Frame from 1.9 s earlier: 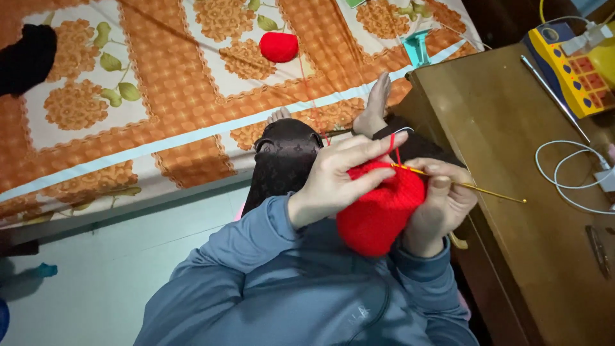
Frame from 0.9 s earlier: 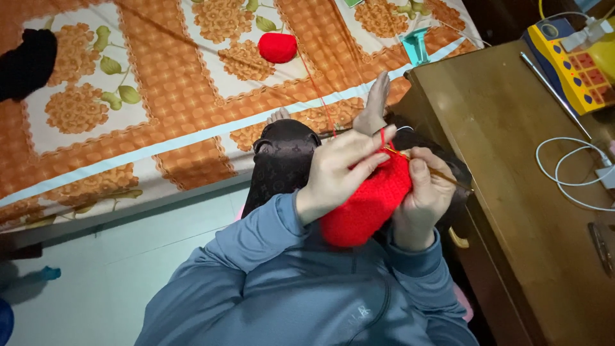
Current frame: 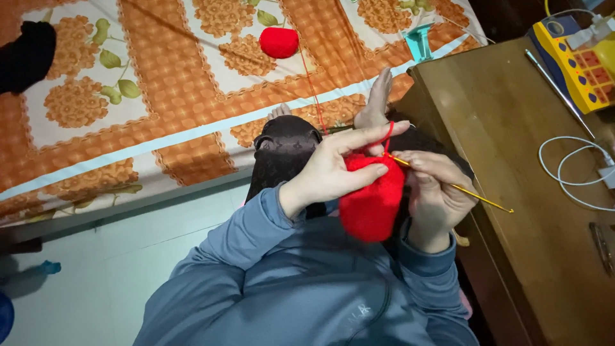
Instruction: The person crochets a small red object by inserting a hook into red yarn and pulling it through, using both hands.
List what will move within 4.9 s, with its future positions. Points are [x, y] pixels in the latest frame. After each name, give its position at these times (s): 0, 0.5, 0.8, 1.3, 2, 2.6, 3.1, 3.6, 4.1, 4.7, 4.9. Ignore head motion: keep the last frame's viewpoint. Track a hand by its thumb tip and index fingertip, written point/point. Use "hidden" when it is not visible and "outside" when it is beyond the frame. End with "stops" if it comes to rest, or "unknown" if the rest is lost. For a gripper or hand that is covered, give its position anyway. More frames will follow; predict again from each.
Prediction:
gold crochet hook: [452, 185] [462, 189] [460, 172] [445, 169] [459, 164] [472, 175] [453, 202] [443, 197] [457, 169] [432, 161] [436, 162]
left hand: [396, 174]/[399, 126] [376, 175]/[398, 126] [374, 176]/[401, 129] [395, 177]/[404, 124] [381, 167]/[385, 122] [382, 167]/[385, 122] [387, 165]/[391, 125] [391, 165]/[391, 128] [382, 166]/[389, 137] [378, 166]/[394, 156] [389, 166]/[390, 132]
right hand: [415, 174]/[413, 167] [433, 183]/[419, 178] [447, 172]/[428, 173] [421, 160]/[413, 164] [446, 164]/[429, 168] [444, 171]/[436, 171] [404, 171]/[405, 169] [422, 186]/[414, 165] [448, 170]/[428, 170] [424, 158]/[411, 150] [428, 161]/[414, 159]

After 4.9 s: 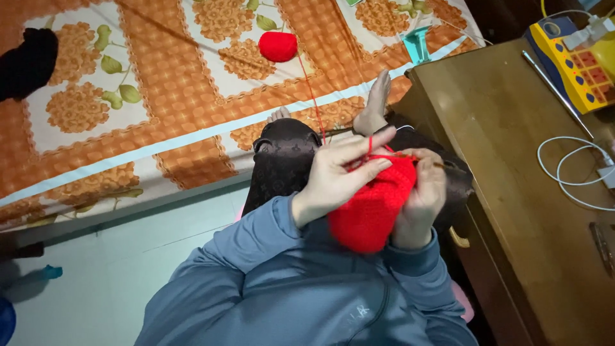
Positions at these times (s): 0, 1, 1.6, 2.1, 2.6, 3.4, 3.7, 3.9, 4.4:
gold crochet hook: [435, 163] [468, 177] [435, 174] [449, 165] [466, 170] [437, 216] [450, 211] [459, 207] [435, 182]
red crocheted piece: [371, 205] [366, 210] [371, 205] [372, 208] [371, 207] [378, 194] [377, 197] [374, 198] [369, 205]
left hand: [389, 167]/[389, 134] [380, 180]/[399, 141] [398, 182]/[407, 132] [385, 174]/[394, 138] [383, 172]/[391, 135] [394, 171]/[393, 135] [392, 171]/[393, 138] [384, 166]/[388, 138] [384, 165]/[394, 141]
right hand: [427, 163]/[413, 161] [456, 176]/[433, 178] [409, 169]/[400, 170] [433, 161]/[421, 165] [447, 167]/[433, 168] [406, 187]/[407, 175] [428, 196]/[420, 180] [439, 193]/[426, 183] [428, 181]/[416, 175]

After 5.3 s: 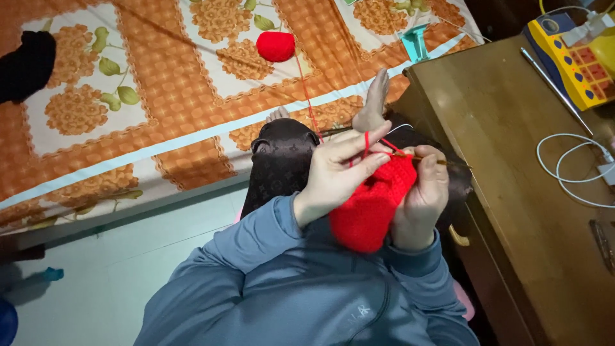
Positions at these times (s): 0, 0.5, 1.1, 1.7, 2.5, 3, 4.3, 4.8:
gold crochet hook: [430, 161] [406, 150] [446, 177] [466, 177] [433, 171] [440, 164] [454, 188] [453, 161]
red crocheted piece: [370, 204] [363, 205] [366, 203] [363, 209] [366, 204] [367, 207] [378, 199] [398, 160]
left hand: [385, 161]/[382, 131] [378, 159]/[380, 142] [386, 173]/[387, 119] [378, 178]/[389, 134] [393, 179]/[391, 125] [375, 176]/[382, 130] [388, 162]/[387, 120] [397, 136]/[391, 91]
right hand: [435, 159]/[422, 151] [418, 155]/[412, 146] [424, 172]/[411, 165] [445, 174]/[425, 173] [413, 163]/[400, 166] [423, 159]/[417, 161] [420, 164]/[421, 167] [419, 138]/[418, 137]

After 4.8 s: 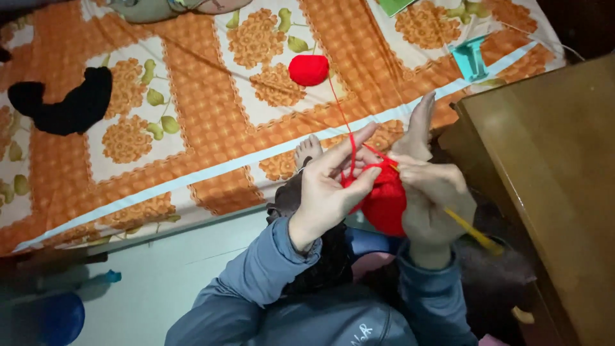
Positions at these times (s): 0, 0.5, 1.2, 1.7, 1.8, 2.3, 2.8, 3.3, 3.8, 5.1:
gold crochet hook: [437, 202] [429, 199] [450, 185] [444, 180] [438, 183] [435, 193] [431, 180] [440, 196] [450, 199] [446, 183]
red crocheted piece: [383, 198] [374, 198] [375, 210] [373, 210] [373, 209] [381, 202] [373, 212] [375, 217] [376, 223] [380, 210]
left hand: [381, 173]/[371, 129] [382, 177]/[380, 141] [378, 177]/[380, 144] [380, 174]/[381, 148] [381, 172]/[381, 147] [387, 165]/[395, 155] [389, 167]/[388, 144] [384, 186]/[382, 143] [378, 188]/[383, 149] [387, 190]/[386, 149]
right hand: [399, 178]/[401, 176] [410, 187]/[404, 184] [441, 178]/[433, 173] [438, 175]/[431, 169] [433, 179]/[427, 174] [406, 170]/[402, 163] [423, 174]/[415, 164] [409, 186]/[403, 180] [421, 193]/[405, 188] [430, 176]/[416, 179]

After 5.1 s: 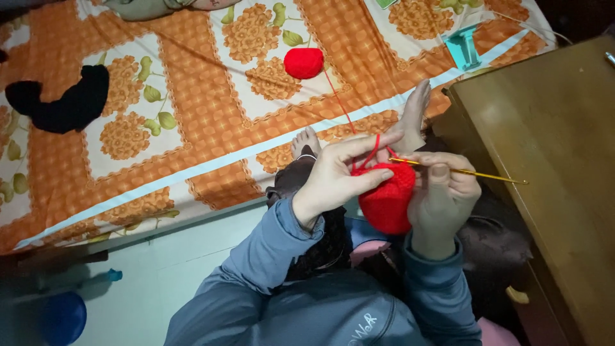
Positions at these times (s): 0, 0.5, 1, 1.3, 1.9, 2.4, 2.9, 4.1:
gold crochet hook: [458, 170] [466, 166] [476, 177] [467, 190] [455, 215] [472, 223] [469, 218] [460, 193]
red crocheted piece: [386, 198] [388, 204] [389, 201] [388, 195] [392, 198] [382, 209] [376, 219] [377, 230]
left hand: [394, 178]/[394, 134] [389, 174]/[392, 135] [394, 172]/[392, 128] [396, 169]/[392, 128] [404, 179]/[400, 140] [396, 182]/[399, 144] [386, 182]/[392, 152] [396, 197]/[393, 162]
right hand: [441, 162]/[427, 166] [459, 160]/[436, 167] [442, 169]/[430, 171] [414, 167]/[412, 168] [430, 200]/[423, 186] [458, 213]/[438, 197] [457, 213]/[438, 203] [447, 189]/[443, 182]

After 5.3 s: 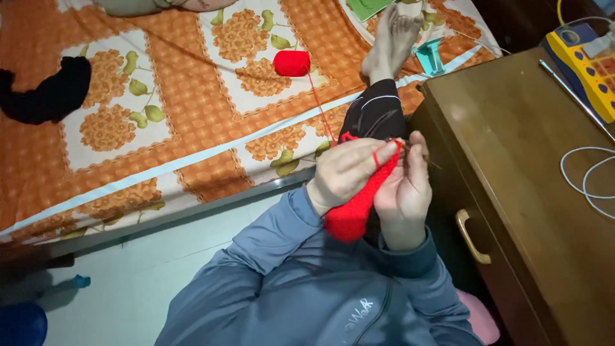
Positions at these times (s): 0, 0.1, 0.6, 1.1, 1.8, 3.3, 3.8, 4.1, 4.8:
gold crochet hook: [409, 147] [408, 149] [438, 183] [449, 192] [453, 170] [454, 170] [459, 188] [434, 208] [455, 216]
red crocheted piece: [359, 195] [360, 199] [365, 197] [363, 203] [359, 209] [368, 204] [369, 199] [375, 197] [374, 204]
left hand: [374, 159]/[395, 146] [381, 155]/[384, 138] [380, 169]/[379, 125] [375, 175]/[381, 132] [377, 176]/[388, 143] [377, 176]/[384, 140] [375, 173]/[383, 139] [381, 166]/[386, 141] [384, 172]/[389, 146]
right hand: [417, 151]/[416, 136] [417, 153]/[416, 139] [406, 172]/[405, 164] [420, 182]/[408, 178] [446, 170]/[429, 175] [443, 163]/[437, 165] [427, 170]/[423, 172] [404, 178]/[405, 179] [431, 197]/[428, 192]

